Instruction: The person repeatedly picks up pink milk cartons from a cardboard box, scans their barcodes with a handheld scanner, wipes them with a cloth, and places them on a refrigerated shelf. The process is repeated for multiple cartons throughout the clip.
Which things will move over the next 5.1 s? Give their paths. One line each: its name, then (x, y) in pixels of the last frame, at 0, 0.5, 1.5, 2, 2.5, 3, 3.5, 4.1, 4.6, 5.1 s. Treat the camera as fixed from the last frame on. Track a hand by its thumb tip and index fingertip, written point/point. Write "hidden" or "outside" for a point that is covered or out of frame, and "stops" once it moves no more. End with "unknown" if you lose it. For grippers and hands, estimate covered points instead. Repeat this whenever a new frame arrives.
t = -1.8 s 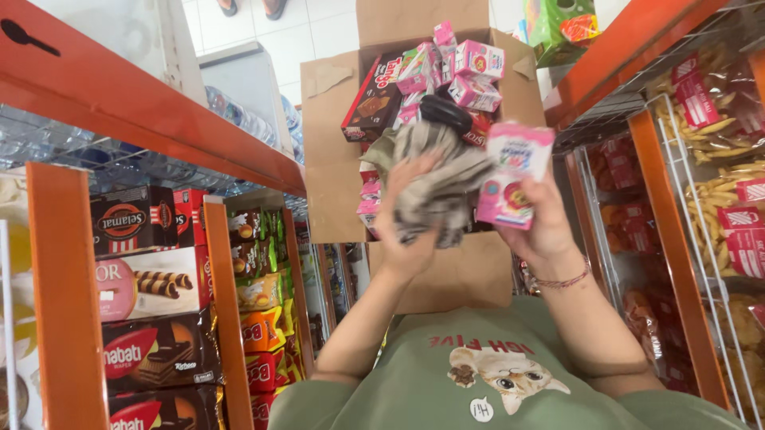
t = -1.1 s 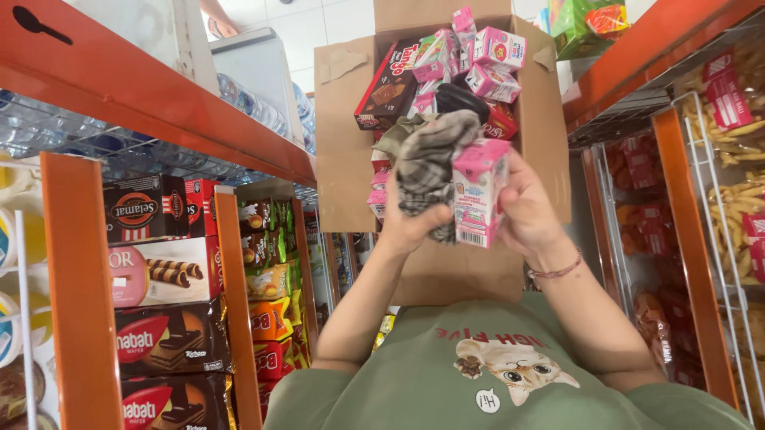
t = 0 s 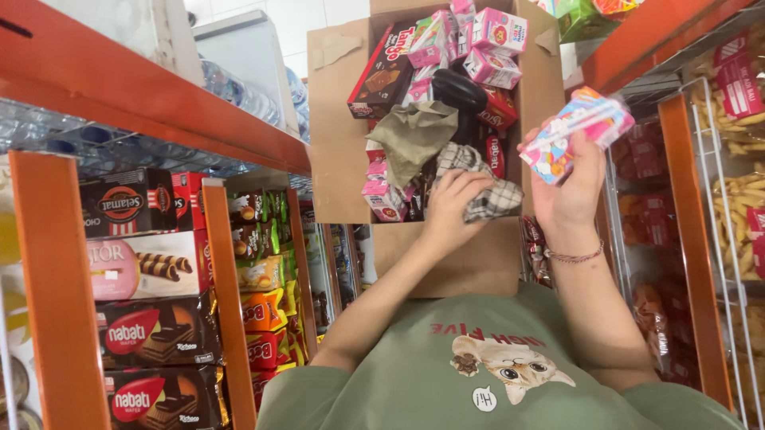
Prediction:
black handheld barcode scanner: (459, 91) (459, 91) (450, 70) (502, 180) (474, 185) (528, 210) outside outside hidden hidden
pink and white milk carton: (576, 135) (570, 127) (562, 113) (555, 107) (553, 136) (613, 215) outside hidden hidden hidden
left hand: (491, 216)/(491, 183) (489, 144)/(476, 131) (460, 100)/(458, 89) (496, 209)/(498, 174) (488, 217)/(484, 188) (521, 260)/(533, 230) (755, 404)/outside unknown
right hand: (586, 127)/(569, 100) (576, 123)/(584, 101) (568, 109)/(574, 89) (553, 107)/(580, 81) (554, 132)/(580, 106) (599, 235)/(668, 188) outside unknown

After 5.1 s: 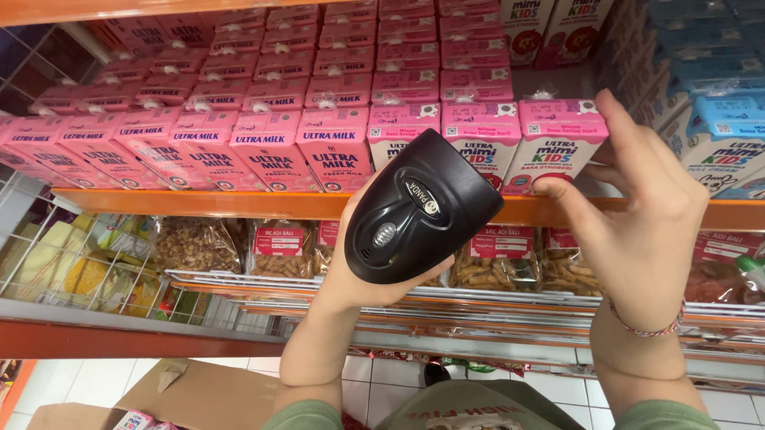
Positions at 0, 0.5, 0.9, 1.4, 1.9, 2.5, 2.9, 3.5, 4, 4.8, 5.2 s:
black handheld barcode scanner: (421, 209) (368, 238) (227, 395) outside outside outside outside outside outside outside outside
left hand: (451, 259)/(420, 155) (416, 281)/(405, 236) (278, 417)/(251, 389) outside outside outside outside outside outside outside outside
right hand: (535, 176)/(598, 92) (525, 197)/(595, 162) (302, 355)/(324, 310) outside outside outside outside outside outside outside outside

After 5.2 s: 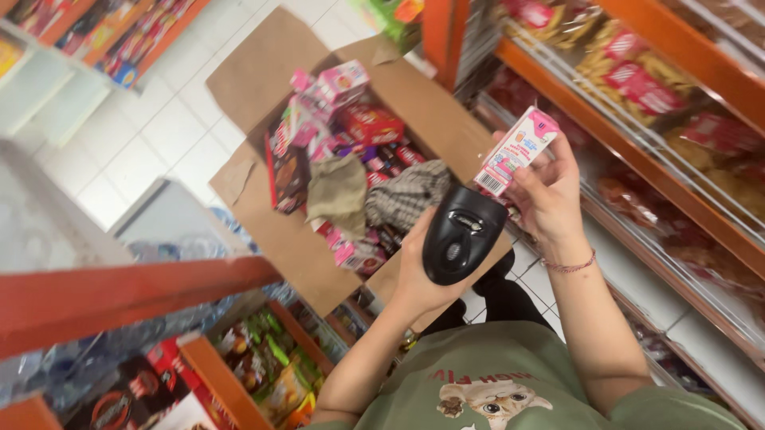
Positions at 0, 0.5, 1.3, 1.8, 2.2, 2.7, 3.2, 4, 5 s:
black handheld barcode scanner: (463, 234) (673, 178) outside outside outside outside outside outside outside
pink and white milk carton: (516, 150) (740, 131) outside outside outside outside outside outside outside
left hand: (479, 262)/(467, 225) (705, 220)/(723, 126) outside unknown
right hand: (516, 169)/(530, 122) (760, 158)/outside unknown

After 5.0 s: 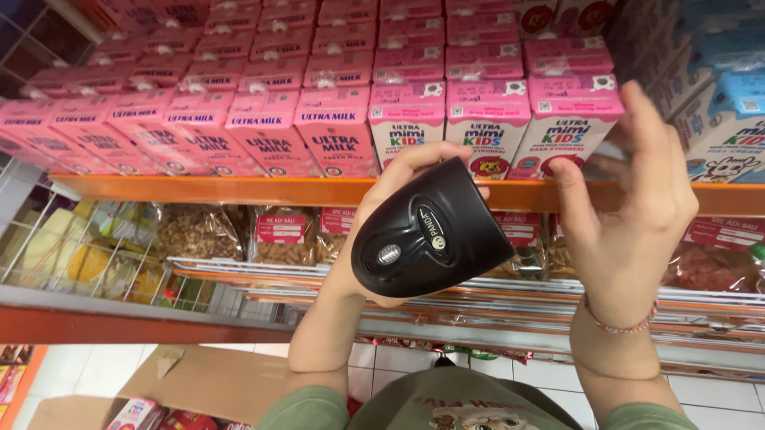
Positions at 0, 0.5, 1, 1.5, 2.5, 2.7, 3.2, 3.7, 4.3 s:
black handheld barcode scanner: (429, 231) (377, 329) outside outside outside outside outside outside outside
pink and white milk carton: hidden hidden hidden outside outside outside outside outside (182, 388)
left hand: (459, 260)/(466, 180) (397, 311)/(390, 282) outside outside outside outside outside outside outside
right hand: (553, 156)/(625, 102) (434, 279)/(473, 263) (227, 408)/(219, 386) outside outside outside outside/(122, 418) (137, 424)/(135, 389) (236, 397)/(212, 331)

